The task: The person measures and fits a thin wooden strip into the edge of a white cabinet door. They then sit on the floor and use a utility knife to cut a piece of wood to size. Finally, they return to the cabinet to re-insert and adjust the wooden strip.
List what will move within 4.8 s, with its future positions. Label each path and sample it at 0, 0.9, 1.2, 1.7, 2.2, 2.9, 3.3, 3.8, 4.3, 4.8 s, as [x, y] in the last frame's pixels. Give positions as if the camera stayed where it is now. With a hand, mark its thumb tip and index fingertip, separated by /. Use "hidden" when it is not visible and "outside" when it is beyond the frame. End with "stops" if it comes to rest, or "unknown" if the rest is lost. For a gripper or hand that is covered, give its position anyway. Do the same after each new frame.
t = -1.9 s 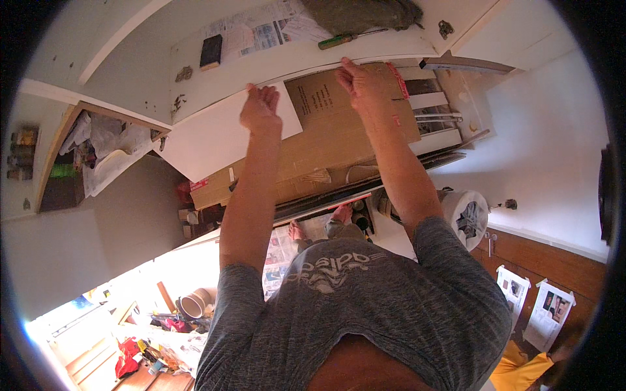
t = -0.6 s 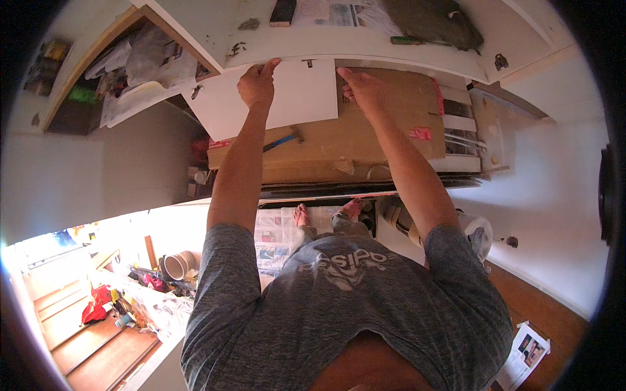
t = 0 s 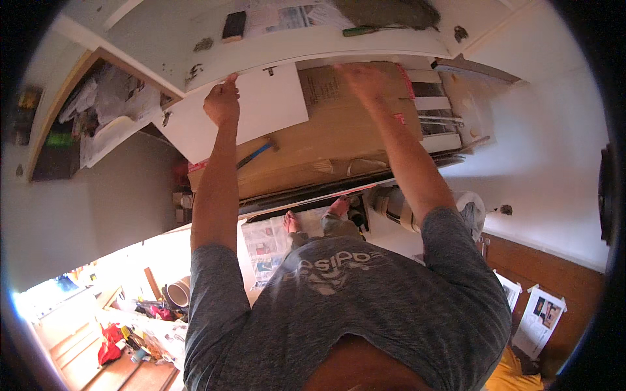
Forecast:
thin white wooden edge strip: [315, 56] [313, 59] [310, 59] [309, 58] [315, 53] [325, 52] [331, 53] [316, 46] [300, 34] [301, 28]
left hand: [235, 76]/[235, 90] [228, 75]/[228, 84] [223, 73]/[228, 73] [194, 89]/[198, 87] [196, 89]/[198, 87] [243, 198]/[249, 195] [237, 221]/[241, 220] [271, 235]/[274, 247] [214, 87]/[209, 78] [208, 82]/[211, 73]
right hand: [336, 66]/[355, 62] [402, 58]/[403, 73] [363, 43]/[357, 50] [315, 53]/[315, 57] [312, 51]/[310, 55] [213, 81]/[223, 65] [207, 85]/[220, 69] [316, 243]/[331, 239] [341, 252]/[350, 234] [335, 255]/[344, 241]

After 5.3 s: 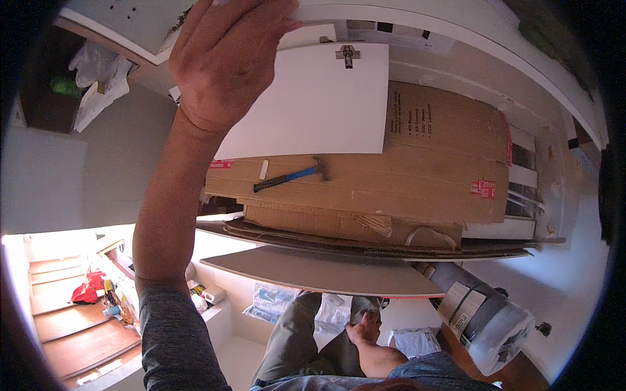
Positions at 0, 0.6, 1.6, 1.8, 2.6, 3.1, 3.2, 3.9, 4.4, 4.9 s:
thin white wooden edge strip: [411, 18] [422, 21] outside outside outside [406, 17] [406, 29] [401, 76] [407, 67] [413, 64]
left hand: [284, 33]/[285, 12] [341, 19]/outside [576, 117]/[587, 121] [589, 134]/[597, 137] [579, 124]/[584, 121] [427, 36]/[447, 23] [384, 41]/[398, 19] [284, 27]/[298, 38] [383, 40]/[388, 46] [400, 34]/[399, 42]
right hand: [348, 324]/[369, 312] [347, 324]/[367, 315] [342, 322]/[361, 315] [342, 321]/[360, 316] [346, 323]/[367, 316] [346, 322]/[366, 314] [348, 322]/[368, 313] [392, 326]/[393, 332] [464, 50]/[451, 55] [465, 44]/[451, 50]

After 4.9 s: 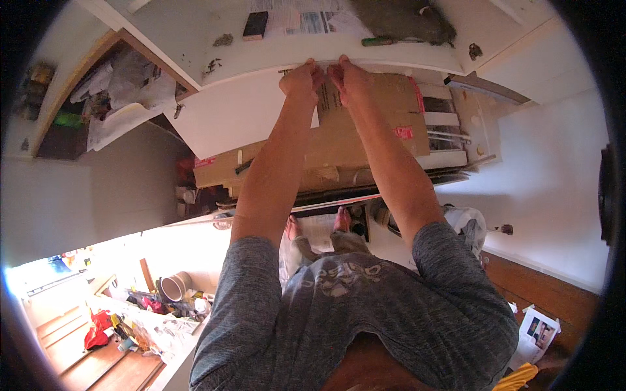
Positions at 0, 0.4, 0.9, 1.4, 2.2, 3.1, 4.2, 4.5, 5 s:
left hand: [312, 60]/[312, 64] [308, 69]/[296, 56] [309, 64]/[298, 58] [312, 59]/[295, 55] [262, 88]/[262, 69] [202, 82]/[208, 81] [242, 125]/[246, 124] [289, 81]/[294, 81] [287, 66]/[290, 65]
right hand: [345, 56]/[338, 60] [335, 68]/[350, 61] [332, 66]/[347, 60] [360, 65]/[364, 52] [409, 83]/[409, 62] [446, 65]/[443, 67] [334, 73]/[318, 59] [401, 79]/[391, 61] [443, 85]/[451, 70]

